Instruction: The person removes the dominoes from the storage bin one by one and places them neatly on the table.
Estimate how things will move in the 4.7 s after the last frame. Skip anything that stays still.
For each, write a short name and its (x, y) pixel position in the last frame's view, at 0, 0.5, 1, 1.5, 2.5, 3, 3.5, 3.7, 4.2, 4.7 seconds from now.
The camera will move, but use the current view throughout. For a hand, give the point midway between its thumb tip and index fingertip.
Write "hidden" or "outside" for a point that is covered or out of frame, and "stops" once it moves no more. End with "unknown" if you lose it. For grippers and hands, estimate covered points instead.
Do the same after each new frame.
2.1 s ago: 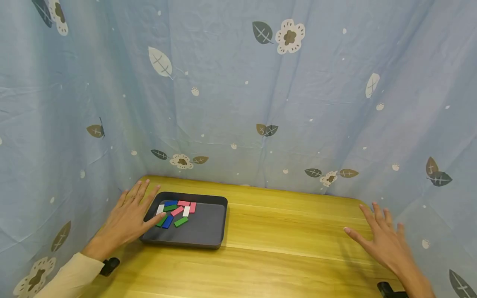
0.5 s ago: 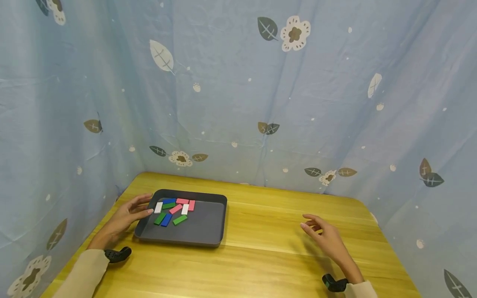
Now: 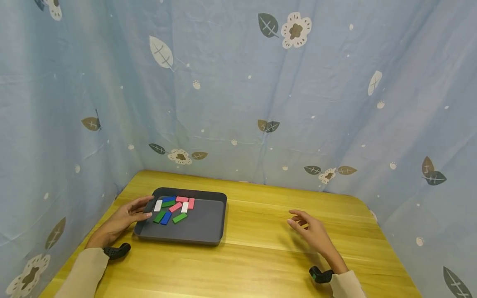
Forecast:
left hand: (148, 205) (147, 206) (146, 207) (147, 208) (146, 210) (145, 212) stops
right hand: (286, 217) (270, 212) (250, 206) (222, 199) (193, 203) (190, 203) (189, 206) (189, 207) (189, 209) (194, 205)

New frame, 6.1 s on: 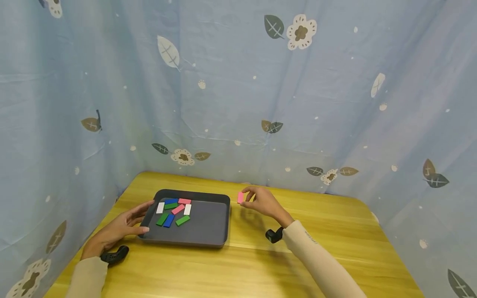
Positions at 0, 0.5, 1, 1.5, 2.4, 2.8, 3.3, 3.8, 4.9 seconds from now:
pink domino: (241, 197) (254, 197) (263, 200) (266, 202) stops
right hand: (238, 200) (253, 199) (262, 202) (265, 203) (265, 206) (265, 202) (254, 197) (227, 196) (191, 210)

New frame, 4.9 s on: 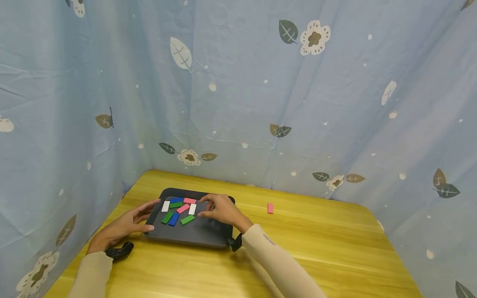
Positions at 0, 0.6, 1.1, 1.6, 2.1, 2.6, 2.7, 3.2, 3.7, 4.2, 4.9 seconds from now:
white domino: (192, 209) (192, 209) (192, 209) (192, 210) (192, 209) (197, 205) (199, 203) (212, 199) (226, 197) (243, 195) (267, 198)
right hand: (196, 210) (190, 212) (192, 211) (191, 210) (191, 211) (196, 207) (198, 205) (211, 201) (224, 199) (240, 197) (265, 200)

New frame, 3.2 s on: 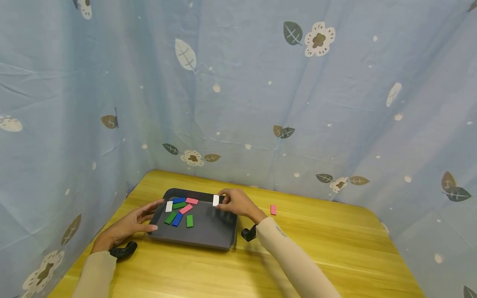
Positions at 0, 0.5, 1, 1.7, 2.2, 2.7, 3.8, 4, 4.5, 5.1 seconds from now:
white domino: (215, 200) (229, 198) (246, 196) (270, 199) (283, 204) (287, 208) (286, 211) stops
right hand: (214, 202) (227, 200) (243, 199) (268, 201) (281, 206) (285, 210) (285, 213) (284, 213) (285, 208) (262, 200)

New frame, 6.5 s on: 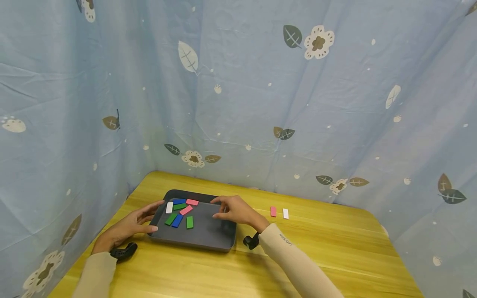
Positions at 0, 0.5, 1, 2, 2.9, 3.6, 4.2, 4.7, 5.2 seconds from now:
green domino: (190, 222) (190, 222) (190, 222) (190, 222) (189, 221) (192, 217) (208, 207) (226, 204) (248, 201)
right hand: (209, 211) (200, 215) (194, 222) (190, 222) (188, 222) (191, 219) (207, 209) (224, 206) (247, 203)

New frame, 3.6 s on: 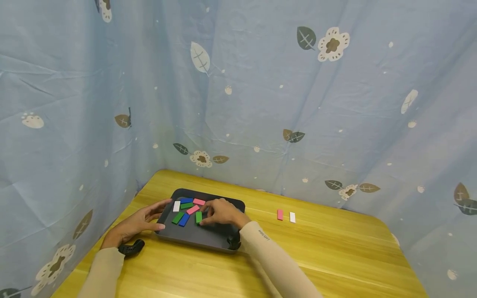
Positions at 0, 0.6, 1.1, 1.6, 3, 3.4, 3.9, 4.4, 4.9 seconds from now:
green domino: (199, 217) (215, 208) (233, 205) (256, 203) (302, 215) (306, 219) stops
right hand: (198, 219) (213, 210) (231, 207) (254, 205) (301, 217) (305, 220) (304, 220) (304, 220) (296, 209)

